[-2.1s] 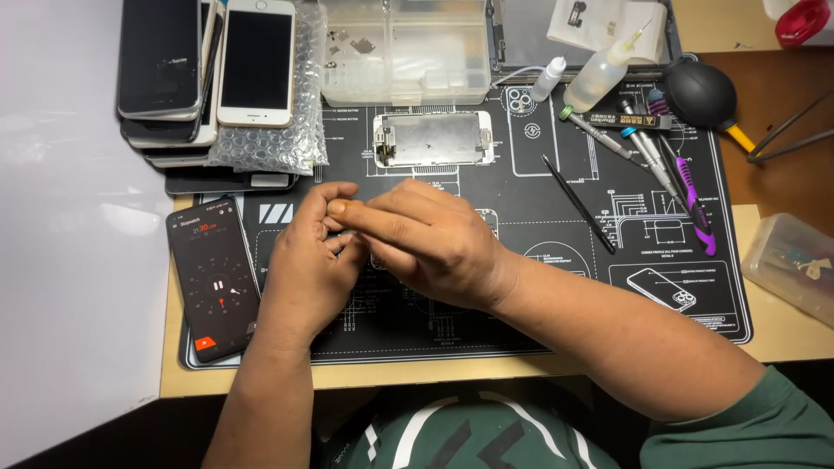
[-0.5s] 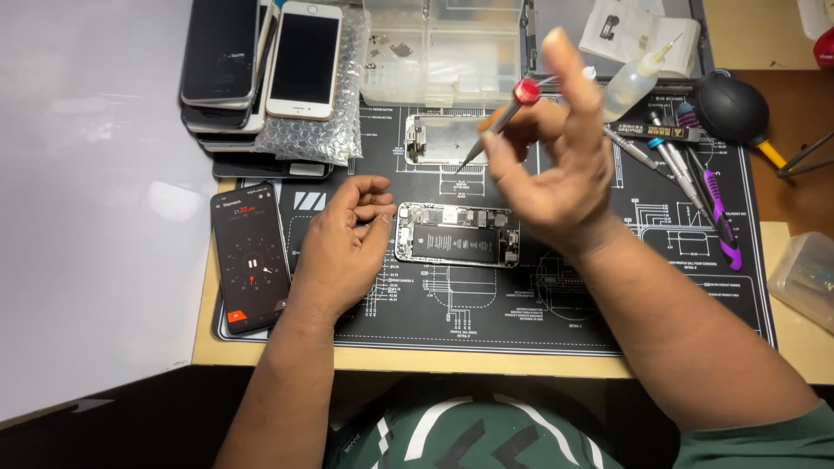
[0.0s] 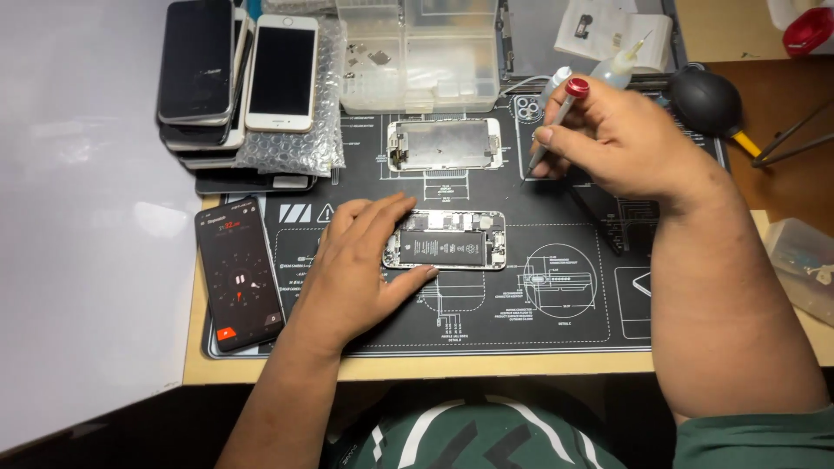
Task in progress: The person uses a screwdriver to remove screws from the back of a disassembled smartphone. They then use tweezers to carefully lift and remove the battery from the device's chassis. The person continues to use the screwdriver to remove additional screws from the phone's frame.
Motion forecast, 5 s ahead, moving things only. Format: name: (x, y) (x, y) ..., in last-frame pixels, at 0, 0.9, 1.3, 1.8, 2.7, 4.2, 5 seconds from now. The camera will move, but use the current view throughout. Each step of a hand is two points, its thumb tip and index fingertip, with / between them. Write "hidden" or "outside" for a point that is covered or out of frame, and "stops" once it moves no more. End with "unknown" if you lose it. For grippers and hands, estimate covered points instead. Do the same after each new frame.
silver screwdriver with red cap: (554, 124) (562, 111) (565, 114) (557, 120) (547, 130) (565, 192) (595, 208)
left hand: (432, 270)/(414, 199) (424, 269)/(407, 202) (396, 272)/(406, 205) (347, 228)/(371, 195) (408, 260)/(388, 184) (410, 273)/(399, 209) (410, 276)/(388, 183)
right hand: (542, 133)/(553, 130) (538, 132)/(545, 115) (540, 134)/(550, 120) (536, 138)/(540, 124) (522, 152)/(521, 136) (530, 210)/(527, 200) (564, 216)/(565, 206)

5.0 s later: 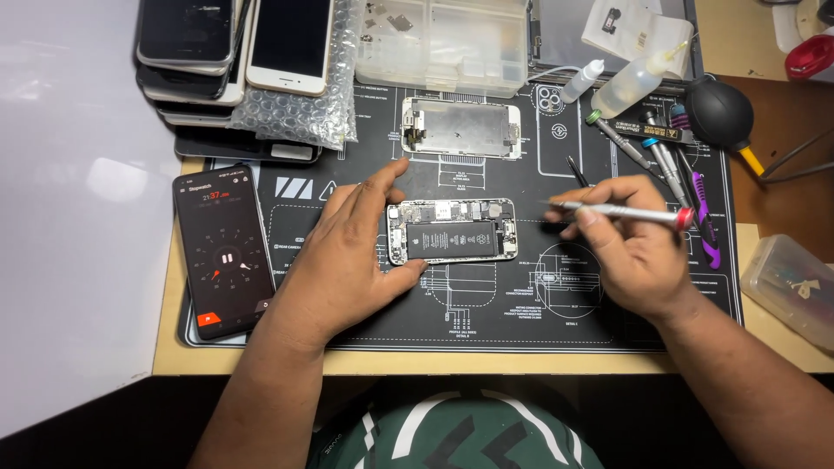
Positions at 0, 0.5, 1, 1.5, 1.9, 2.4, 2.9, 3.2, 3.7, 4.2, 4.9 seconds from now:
silver screwdriver with red cap: (620, 211) (632, 139) (572, 167) (422, 198) (415, 202) (412, 206) (401, 223) (399, 211) (398, 214) (408, 211) (483, 199)
opened smartphone chassis with battery: (452, 231) (450, 232) (449, 232) (437, 235) (435, 237) (435, 236) (435, 235) (431, 236) (431, 236) (437, 235) (447, 233)
left hand: (421, 267)/(406, 164) (421, 267)/(404, 164) (421, 272)/(403, 164) (408, 270)/(401, 165) (404, 272)/(402, 168) (407, 273)/(400, 168) (403, 265)/(394, 168) (417, 272)/(391, 158) (411, 271)/(391, 157) (403, 271)/(395, 157) (418, 272)/(397, 159)
right hand: (587, 216)/(589, 206) (611, 144)/(611, 143) (537, 180)/(536, 168) (416, 219)/(425, 147) (411, 220)/(417, 151) (409, 220)/(412, 162) (392, 239)/(373, 193) (403, 218)/(387, 175) (406, 226)/(387, 185) (414, 224)/(404, 172) (471, 218)/(510, 147)

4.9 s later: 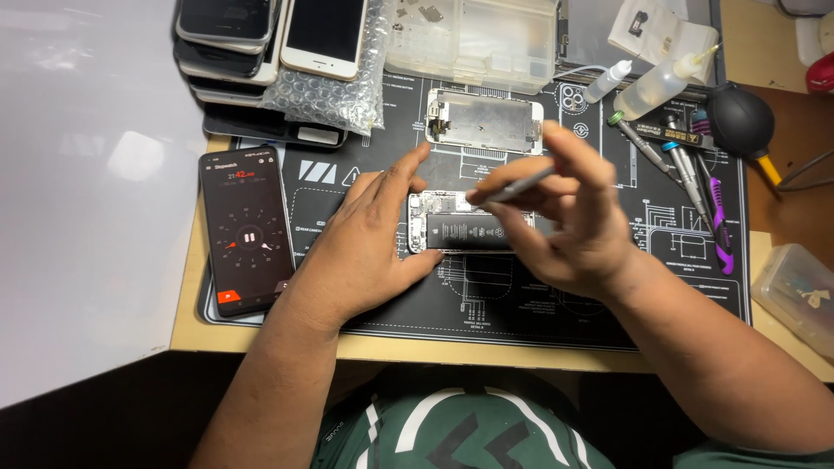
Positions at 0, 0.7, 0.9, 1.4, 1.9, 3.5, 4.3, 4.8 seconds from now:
silver screwdriver with red cap: (515, 188) (590, 209) (587, 208) (581, 211) (550, 234) (566, 229) (566, 232) (599, 227)
left hand: (439, 260)/(425, 146) (440, 254)/(453, 220) stops
right hand: (498, 208)/(551, 135) (569, 231)/(633, 157) (566, 233)/(627, 159) (563, 233)/(619, 163) (534, 246)/(564, 218) (552, 237)/(561, 209) (564, 239)/(572, 214) (577, 246)/(623, 203)

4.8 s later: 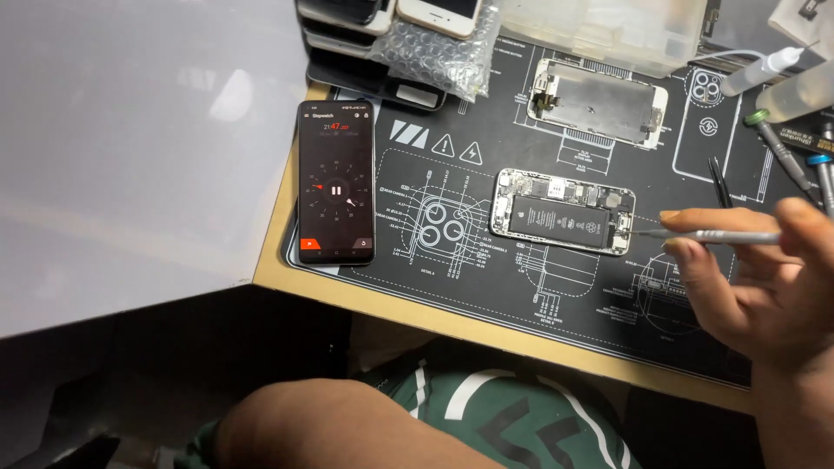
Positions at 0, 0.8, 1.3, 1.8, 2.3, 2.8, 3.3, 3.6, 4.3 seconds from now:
silver screwdriver with red cap: (717, 236) (552, 213) (557, 217) (550, 216) (548, 220) (543, 225) (551, 219) (545, 220) (529, 224)
opened smartphone chassis with battery: (563, 211) (543, 209) (554, 209) stops
right hand: (679, 254)/(762, 212) (551, 227)/(592, 175) (552, 227)/(588, 184) (547, 226)/(574, 185) (546, 231)/(563, 192) (519, 242)/(508, 222) (525, 248)/(523, 211) (531, 238)/(525, 207) (526, 245)/(539, 192)

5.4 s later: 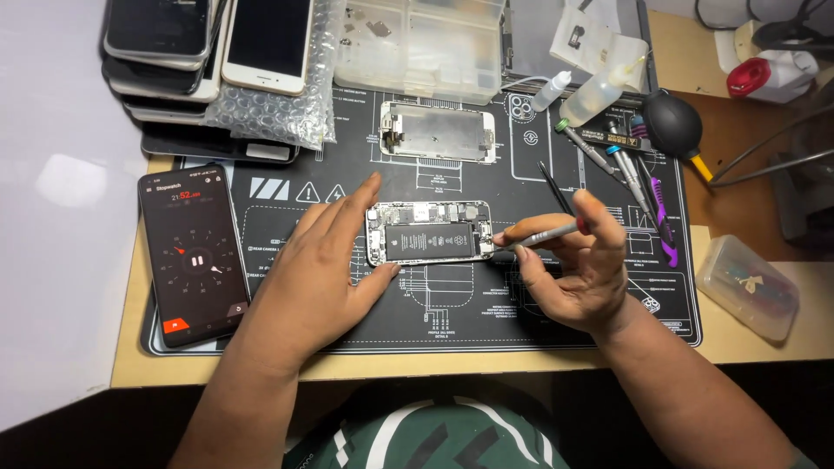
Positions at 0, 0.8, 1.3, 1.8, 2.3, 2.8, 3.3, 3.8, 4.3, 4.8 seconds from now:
silver screwdriver with red cap: (542, 236) (538, 231) (543, 228) (537, 230) (532, 231) (536, 230) (537, 229) (550, 227) (539, 232) (517, 249)
left hand: (394, 268)/(375, 178) (393, 269)/(374, 179) (392, 268)/(373, 177) (392, 269)/(372, 177) (391, 268)/(371, 177) (466, 285)/(480, 277) (470, 274)/(484, 259) (458, 271)/(466, 258) (450, 258)/(461, 248) (456, 258)/(459, 252)
right hand: (528, 255)/(585, 196) (526, 252)/(576, 188) (527, 248)/(581, 184) (524, 249)/(576, 186) (520, 249)/(569, 187) (519, 251)/(572, 186) (521, 250)/(574, 186) (531, 249)/(587, 185) (522, 251)/(572, 191) (506, 266)/(538, 230)

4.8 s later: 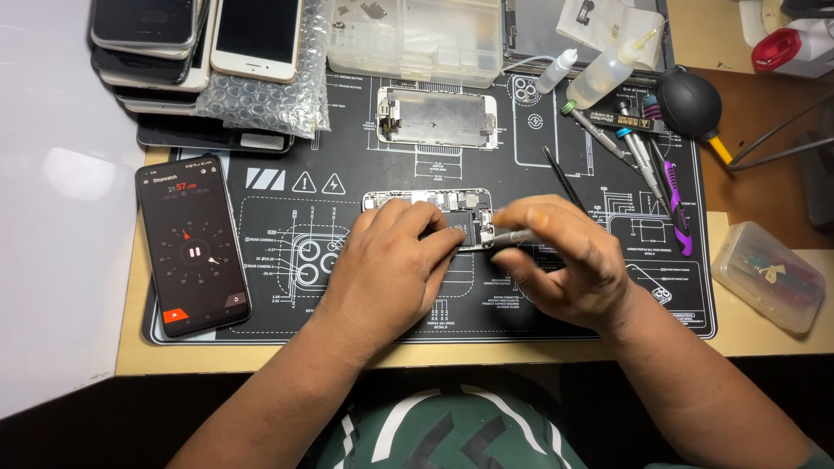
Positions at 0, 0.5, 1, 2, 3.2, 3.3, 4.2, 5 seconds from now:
silver screwdriver with red cap: (513, 237) (523, 222) (512, 232) (518, 230) (566, 130) (570, 130) (624, 106) (616, 130)
opened smartphone chassis with battery: (429, 219) (428, 219) (428, 218) (428, 220) (453, 232) stops
left hand: (453, 248)/(457, 241) (455, 248)/(458, 240) (455, 246)/(459, 240) (451, 249)/(459, 223) (466, 268)/(456, 192) (462, 268)/(462, 191) (451, 182)/(478, 176) (438, 183)/(470, 174)
right hand: (504, 255)/(533, 218) (504, 235)/(519, 198) (526, 232)/(529, 201) (510, 237)/(525, 205) (558, 139)/(561, 122) (562, 136)/(563, 124) (590, 134)/(612, 103) (575, 142)/(579, 135)

